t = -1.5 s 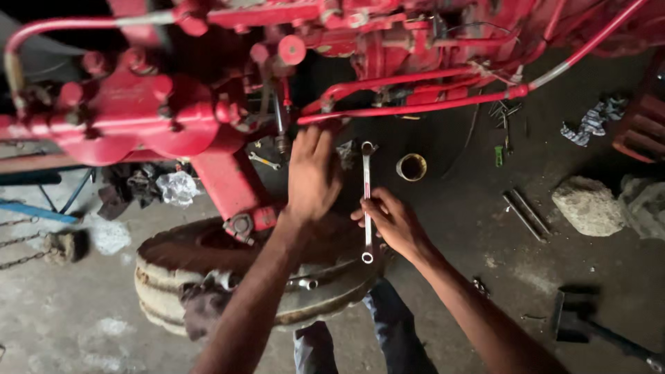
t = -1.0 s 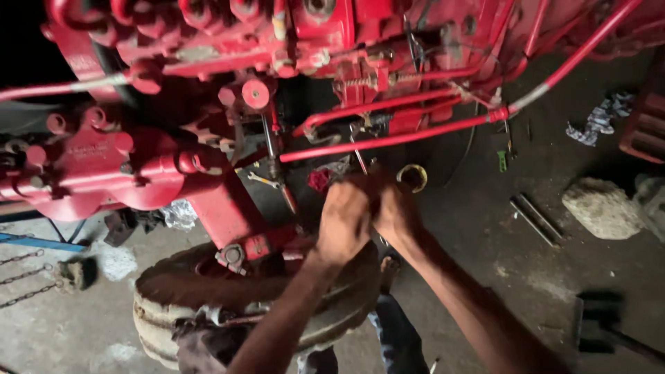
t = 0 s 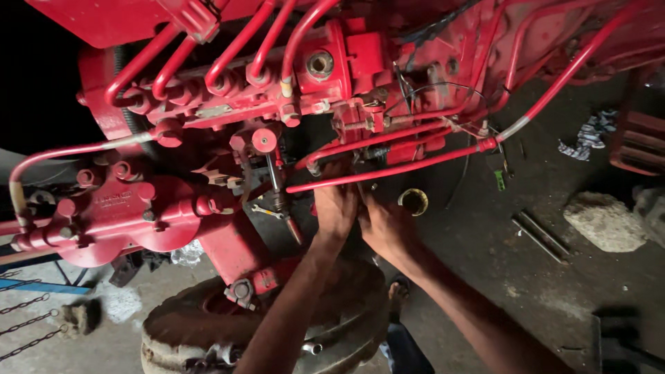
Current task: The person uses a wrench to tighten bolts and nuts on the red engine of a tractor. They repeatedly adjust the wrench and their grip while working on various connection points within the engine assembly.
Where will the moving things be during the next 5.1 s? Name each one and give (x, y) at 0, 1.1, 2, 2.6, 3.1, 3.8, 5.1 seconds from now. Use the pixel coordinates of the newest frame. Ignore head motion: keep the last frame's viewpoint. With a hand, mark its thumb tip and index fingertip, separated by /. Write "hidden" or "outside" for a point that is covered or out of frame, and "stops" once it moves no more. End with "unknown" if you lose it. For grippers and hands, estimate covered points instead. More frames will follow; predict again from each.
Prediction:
left hand: (351, 177)/(350, 159) (363, 179)/(360, 158) (356, 187)/(353, 161) (358, 192)/(355, 163) (366, 196)/(359, 161) (364, 202)/(355, 161) (361, 191)/(356, 156)
right hand: (364, 215)/(364, 193) (364, 208)/(369, 198) (343, 193)/(346, 182) (339, 188)/(340, 174) (362, 183)/(366, 176) (344, 190)/(349, 176) (350, 193)/(351, 183)

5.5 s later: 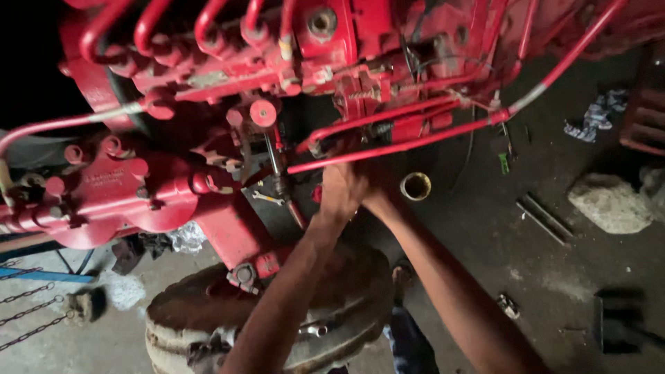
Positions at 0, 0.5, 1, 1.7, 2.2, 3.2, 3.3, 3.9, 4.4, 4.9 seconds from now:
silver double-ended ring wrench: (368, 204) (378, 208) (379, 203) (367, 208) (393, 248) (430, 151) (431, 151) (476, 143) (475, 112) (486, 119)
left hand: (355, 153)/(353, 135) (368, 160)/(367, 138) (364, 162)/(364, 143) (365, 171)/(364, 145) (376, 159)/(369, 129) (370, 161)/(379, 147) (377, 173)/(383, 154) (377, 156)/(375, 143) (376, 141)/(372, 122) (375, 137)/(373, 121)
right hand: (351, 171)/(354, 161) (360, 184)/(364, 174) (370, 189)/(373, 177) (353, 183)/(355, 170) (383, 229)/(379, 234) (413, 149)/(419, 139) (414, 147)/(416, 138) (484, 115)/(478, 111) (488, 78)/(487, 81) (482, 89)/(481, 100)

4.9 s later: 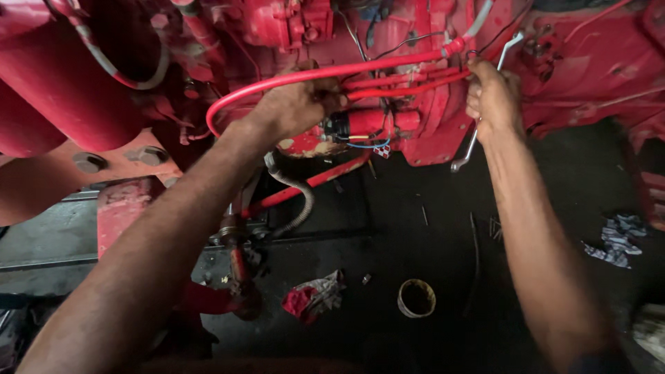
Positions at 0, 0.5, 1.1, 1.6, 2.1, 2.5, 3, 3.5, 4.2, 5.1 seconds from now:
silver double-ended ring wrench: (487, 103) (490, 98) (394, 231) (340, 192) (320, 160) (326, 182) (316, 183) (325, 196) (327, 218) (390, 121)
left hand: (342, 106)/(342, 93) (339, 100)/(335, 89) (339, 112)/(342, 101) (349, 107)/(344, 98) (346, 106)/(342, 95) (347, 107)/(344, 100) (345, 108)/(337, 102) (354, 112)/(346, 97) (350, 93)/(342, 77) (348, 100)/(348, 80)
right hand: (474, 63)/(476, 76) (469, 57)/(477, 73) (355, 207)/(360, 210) (317, 159)/(319, 166) (308, 148)/(318, 157) (310, 153)/(324, 157) (308, 167)/(313, 175) (313, 162)/(318, 173) (313, 186)/(313, 193) (375, 81)/(375, 90)

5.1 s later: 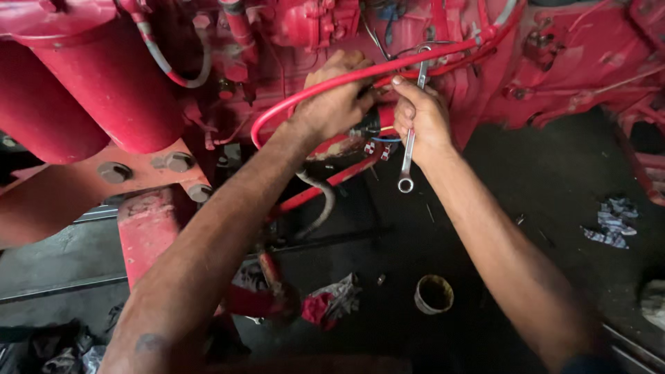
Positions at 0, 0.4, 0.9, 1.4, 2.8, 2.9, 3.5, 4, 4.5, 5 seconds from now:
silver double-ended ring wrench: (416, 117) (387, 201) (363, 180) (355, 181) (339, 159) (340, 174) (343, 155) (355, 178) (351, 223) (348, 207)
right hand: (400, 81)/(400, 90) (360, 163)/(363, 159) (345, 140)/(349, 149) (339, 160)/(344, 154) (328, 157)/(328, 155) (333, 160)/(330, 159) (334, 145)/(340, 146) (345, 168)/(348, 164) (349, 214)/(335, 207) (351, 210)/(335, 192)

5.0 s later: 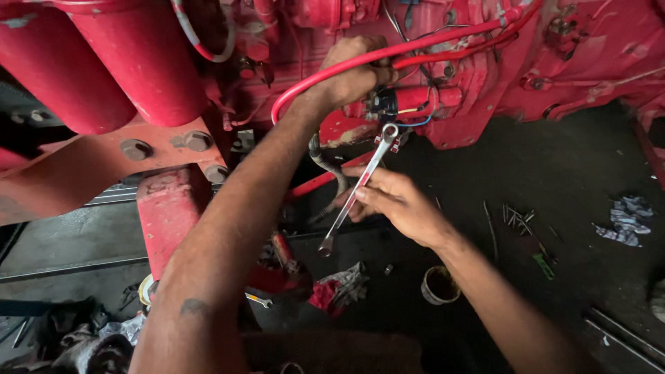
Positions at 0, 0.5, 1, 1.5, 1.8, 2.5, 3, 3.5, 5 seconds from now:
silver double-ended ring wrench: (359, 189) (373, 165) (341, 161) (381, 173) (360, 157) (376, 166) (363, 173) (355, 156) (362, 163)
right hand: (362, 192)/(346, 175) (363, 150)/(366, 143) (338, 153)/(343, 146) (367, 153)/(372, 143) (357, 141)/(362, 133) (367, 149)/(372, 137) (356, 164)/(359, 153) (348, 146)/(354, 134) (357, 142)/(357, 145)

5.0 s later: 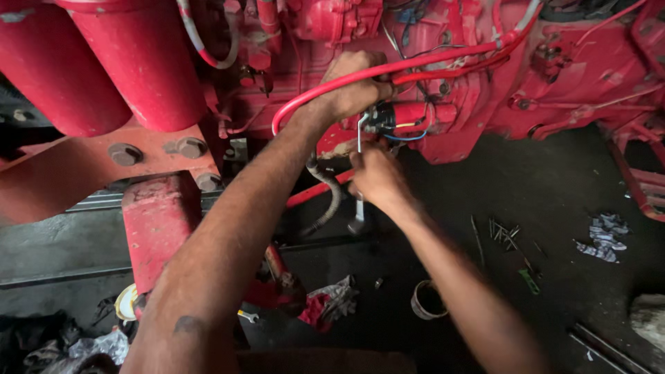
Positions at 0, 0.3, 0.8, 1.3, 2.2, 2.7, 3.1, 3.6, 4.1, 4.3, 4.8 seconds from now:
silver double-ended ring wrench: (359, 171) (348, 174) (352, 163) (372, 174) (368, 177) (346, 174) (361, 174) (362, 171) (366, 174) (353, 155) (373, 175)
right hand: (355, 151)/(354, 154) (345, 165)/(348, 161) (350, 146)/(352, 146) (365, 155)/(365, 157) (356, 155)/(358, 161) (341, 161)/(345, 163) (354, 149)/(354, 160) (353, 156)/(353, 154) (360, 160)/(359, 160) (348, 144)/(351, 150) (363, 152)/(365, 161)

